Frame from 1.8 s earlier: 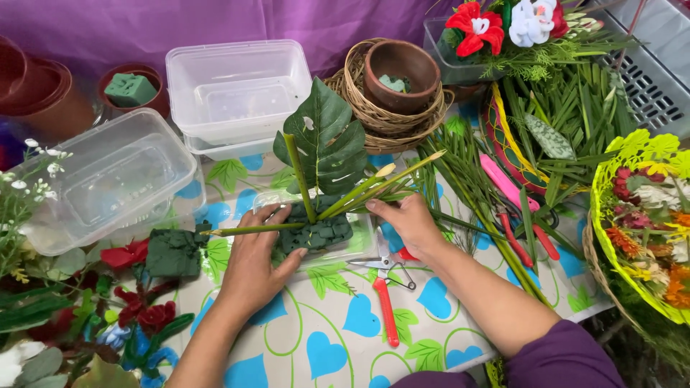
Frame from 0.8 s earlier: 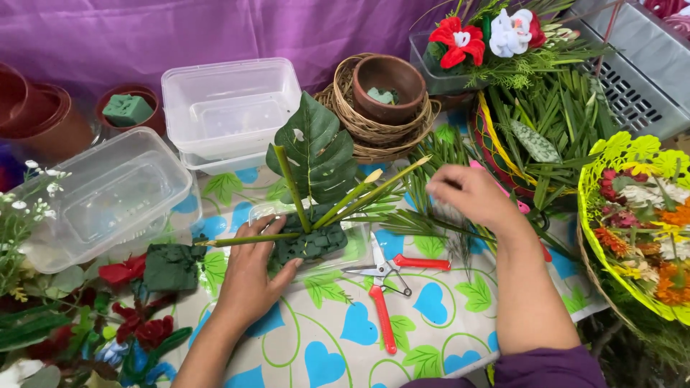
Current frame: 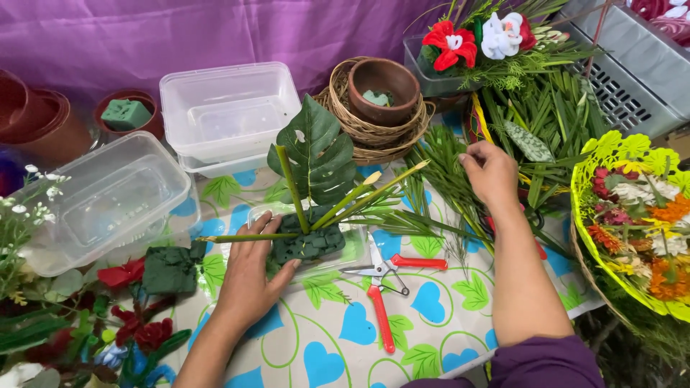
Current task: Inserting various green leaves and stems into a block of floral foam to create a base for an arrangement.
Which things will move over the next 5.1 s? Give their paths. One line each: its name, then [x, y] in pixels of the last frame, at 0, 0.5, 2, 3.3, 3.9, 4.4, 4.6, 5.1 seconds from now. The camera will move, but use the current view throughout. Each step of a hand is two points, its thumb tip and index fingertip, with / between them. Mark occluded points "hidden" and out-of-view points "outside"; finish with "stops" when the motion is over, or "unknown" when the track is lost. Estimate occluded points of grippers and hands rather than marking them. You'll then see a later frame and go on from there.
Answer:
trimmed palm frond with blunt leaflets: hidden hidden hidden [467, 160] [490, 124] [409, 229] [335, 275] [308, 290]
right hand: [462, 156]/[467, 156] [488, 139]/[493, 139] [449, 192]/[456, 182] [464, 158]/[465, 156] [499, 141]/[498, 135] [440, 220]/[429, 220] [367, 261]/[353, 258] [340, 278]/[319, 273]

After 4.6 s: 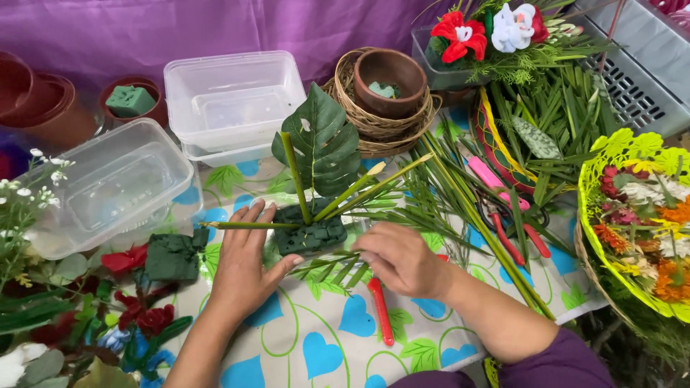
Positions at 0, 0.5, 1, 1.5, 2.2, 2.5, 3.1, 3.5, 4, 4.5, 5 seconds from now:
trimmed palm frond with blunt leaflets: [334, 266] [306, 281] [293, 267] [295, 269] [239, 239] [216, 233] [216, 233] [220, 232] [223, 232] [227, 232] [231, 234]
left hand: [301, 257]/[275, 205] [298, 261]/[273, 207] [287, 267]/[270, 253] [310, 273]/[316, 263] [245, 241]/[247, 249] [229, 231]/[235, 238] [229, 232]/[231, 235] [233, 234]/[235, 239] [236, 234]/[234, 247] [239, 233]/[240, 243] [245, 230]/[248, 242]
right hand: [367, 254]/[352, 250] [340, 270]/[318, 265] [339, 261]/[325, 253] [334, 266]/[325, 257] [325, 265]/[317, 244] stops

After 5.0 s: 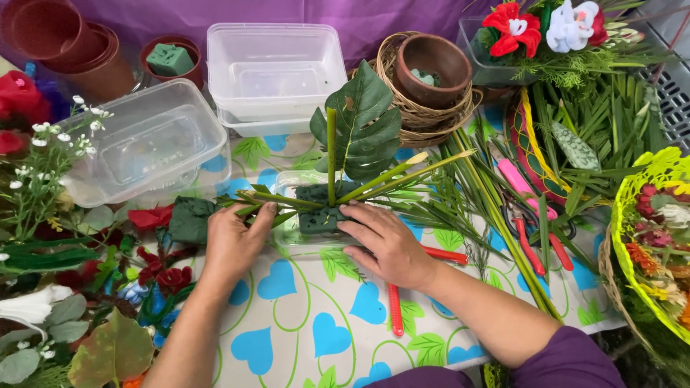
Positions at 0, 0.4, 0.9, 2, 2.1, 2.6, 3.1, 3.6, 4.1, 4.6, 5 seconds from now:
left hand: [270, 203]/[271, 215] [269, 201]/[273, 214] [269, 206]/[273, 210] [280, 209]/[284, 207] [279, 209]/[284, 207] [279, 213]/[282, 218] [280, 215]/[283, 220] [280, 213]/[283, 220] [286, 209]/[285, 212] [273, 203]/[270, 193] [274, 204]/[270, 187]

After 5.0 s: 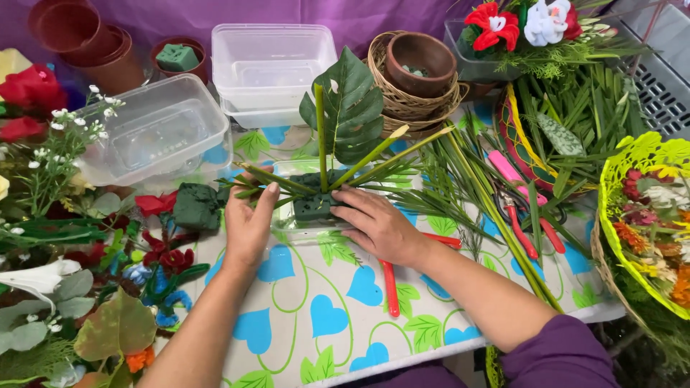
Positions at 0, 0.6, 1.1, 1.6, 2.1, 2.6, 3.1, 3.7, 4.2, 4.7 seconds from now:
red-handled pruning shears: [389, 271] [389, 271] [391, 276] [398, 259] [379, 272] [407, 253] [406, 247] stops
short green palm sprig: [427, 202] [427, 202] [427, 202] [427, 202] [427, 202] [427, 202] [427, 202] [427, 202] [431, 187] [485, 130]
left hand: [274, 186]/[270, 171] [215, 192]/[166, 160] [346, 238]/[351, 220] [321, 227]/[337, 211] [320, 227]/[334, 210] stops
right hand: [339, 232]/[332, 211] [345, 233]/[336, 212] [376, 261]/[383, 253] [380, 287]/[389, 280] [372, 296]/[377, 284] [407, 248]/[415, 241] [446, 208]/[450, 193] [463, 172]/[470, 153] [436, 197]/[439, 189] [492, 146]/[489, 147]

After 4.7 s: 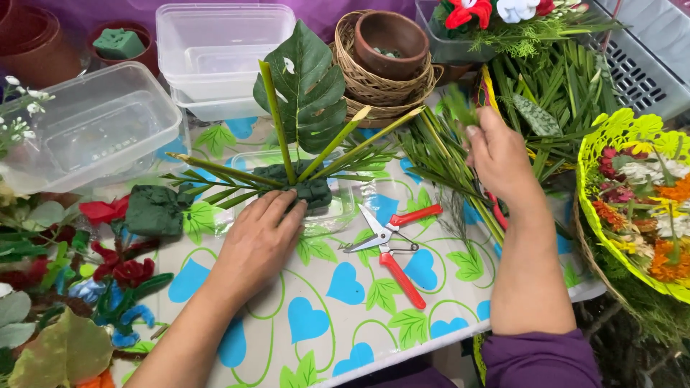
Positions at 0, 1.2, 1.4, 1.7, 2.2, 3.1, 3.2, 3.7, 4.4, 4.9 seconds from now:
short green palm sprig: [461, 113] [423, 154] [469, 127] [533, 103] [472, 128] hidden hidden hidden [396, 182] [392, 197]
left hand: [298, 225]/[304, 203] [294, 226]/[304, 205] [289, 225]/[303, 205] stops
right hand: [470, 130]/[466, 131] [439, 168]/[434, 155] [463, 142]/[455, 137] [527, 108]/[515, 99] [469, 141]/[470, 125] [459, 149]/[469, 136] [462, 146]/[474, 132] [434, 177]/[443, 160] [407, 166]/[402, 156] [392, 170]/[399, 161]

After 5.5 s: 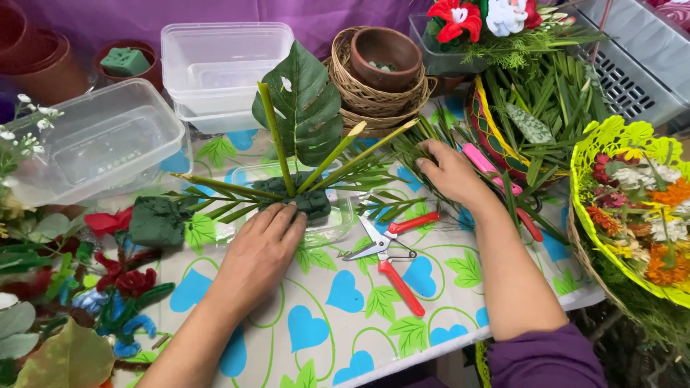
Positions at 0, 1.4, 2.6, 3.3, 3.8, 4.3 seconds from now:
bunch of long green stems and narrow leaves: [440, 154] [433, 161] [441, 169] [450, 172] [446, 171] [454, 166]
right hand: [420, 161]/[419, 149] [424, 157]/[418, 143] [438, 151]/[434, 149] [473, 149]/[477, 147] [456, 159]/[460, 147] [400, 175]/[399, 168]

